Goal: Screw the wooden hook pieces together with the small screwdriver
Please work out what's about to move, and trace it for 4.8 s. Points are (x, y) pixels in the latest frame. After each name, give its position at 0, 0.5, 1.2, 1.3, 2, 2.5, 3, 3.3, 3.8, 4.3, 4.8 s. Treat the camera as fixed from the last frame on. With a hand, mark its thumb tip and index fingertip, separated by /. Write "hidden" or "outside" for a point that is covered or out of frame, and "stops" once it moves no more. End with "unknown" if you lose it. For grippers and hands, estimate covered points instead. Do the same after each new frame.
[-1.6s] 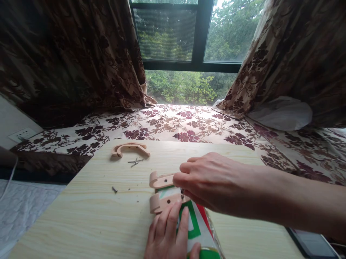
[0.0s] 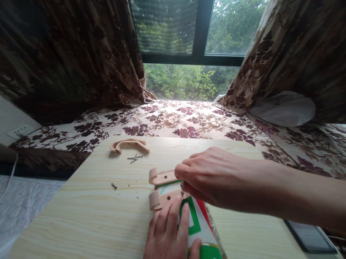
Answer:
right hand: (186, 184)/(192, 188) (185, 182)/(191, 186) (184, 183)/(191, 187) (184, 186)/(189, 192) (184, 186)/(188, 191) (182, 186)/(188, 189) (182, 183)/(189, 185) (182, 182)/(191, 186) (182, 187)/(191, 191) (181, 186)/(188, 185) (180, 178)/(191, 182)

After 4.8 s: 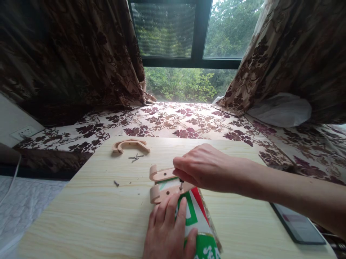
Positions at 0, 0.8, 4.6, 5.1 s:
small metal screw: (181, 189) (181, 189) (175, 195) (176, 193)
right hand: (178, 172)/(188, 176) (180, 181)/(191, 184) (179, 179)/(185, 186) (177, 179)/(185, 182)

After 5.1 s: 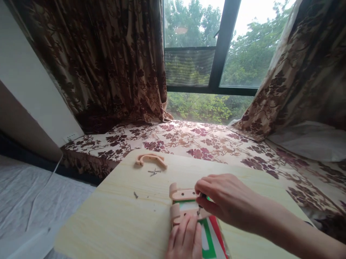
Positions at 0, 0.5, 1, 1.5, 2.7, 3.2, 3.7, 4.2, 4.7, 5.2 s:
small screwdriver: (202, 197) (203, 196) (202, 203) (203, 203) (204, 202) (203, 204) (204, 203) (204, 197) (203, 201) (203, 207)
left hand: (193, 234)/(199, 226) outside/(199, 225) outside/(200, 226) (213, 256)/(201, 226) stops
right hand: (200, 199)/(206, 203) (202, 196)/(207, 199) (200, 195)/(207, 198) (202, 196)/(208, 202) (203, 195)/(212, 203) (205, 199)/(213, 206) (206, 198)/(214, 205) (202, 194)/(212, 200) (200, 192)/(210, 200) (200, 200)/(206, 207)

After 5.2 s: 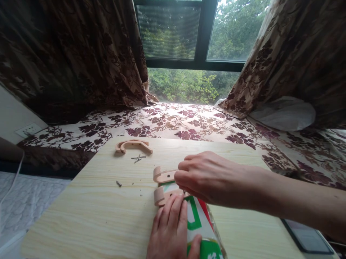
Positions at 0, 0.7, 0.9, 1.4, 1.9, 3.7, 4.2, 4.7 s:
small screwdriver: (185, 191) (186, 188) (186, 185) (186, 187) (185, 191) (188, 195) (185, 183) (183, 188)
right hand: (181, 184)/(188, 190) (184, 180)/(193, 186) (185, 175)/(195, 180) (185, 180)/(193, 184) (186, 185)/(192, 189) (193, 195)/(195, 202) (190, 181)/(193, 185) (189, 184)/(191, 192)

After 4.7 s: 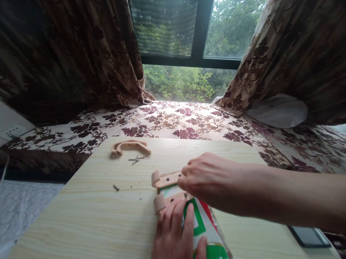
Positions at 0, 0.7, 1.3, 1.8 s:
right hand: (192, 188)/(194, 196) (193, 193)/(195, 198) (192, 192)/(196, 197) (196, 185)/(194, 187)

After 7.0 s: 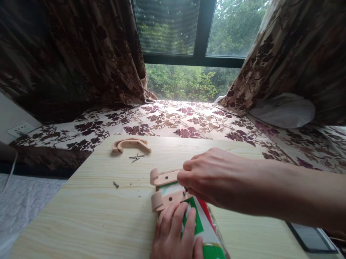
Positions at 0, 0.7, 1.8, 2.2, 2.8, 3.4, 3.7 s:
right hand: (191, 187)/(195, 192) (190, 185)/(193, 188) (181, 180)/(189, 187) (189, 190)/(192, 196) (189, 190)/(191, 195) (189, 186)/(192, 189) (184, 185)/(192, 191)

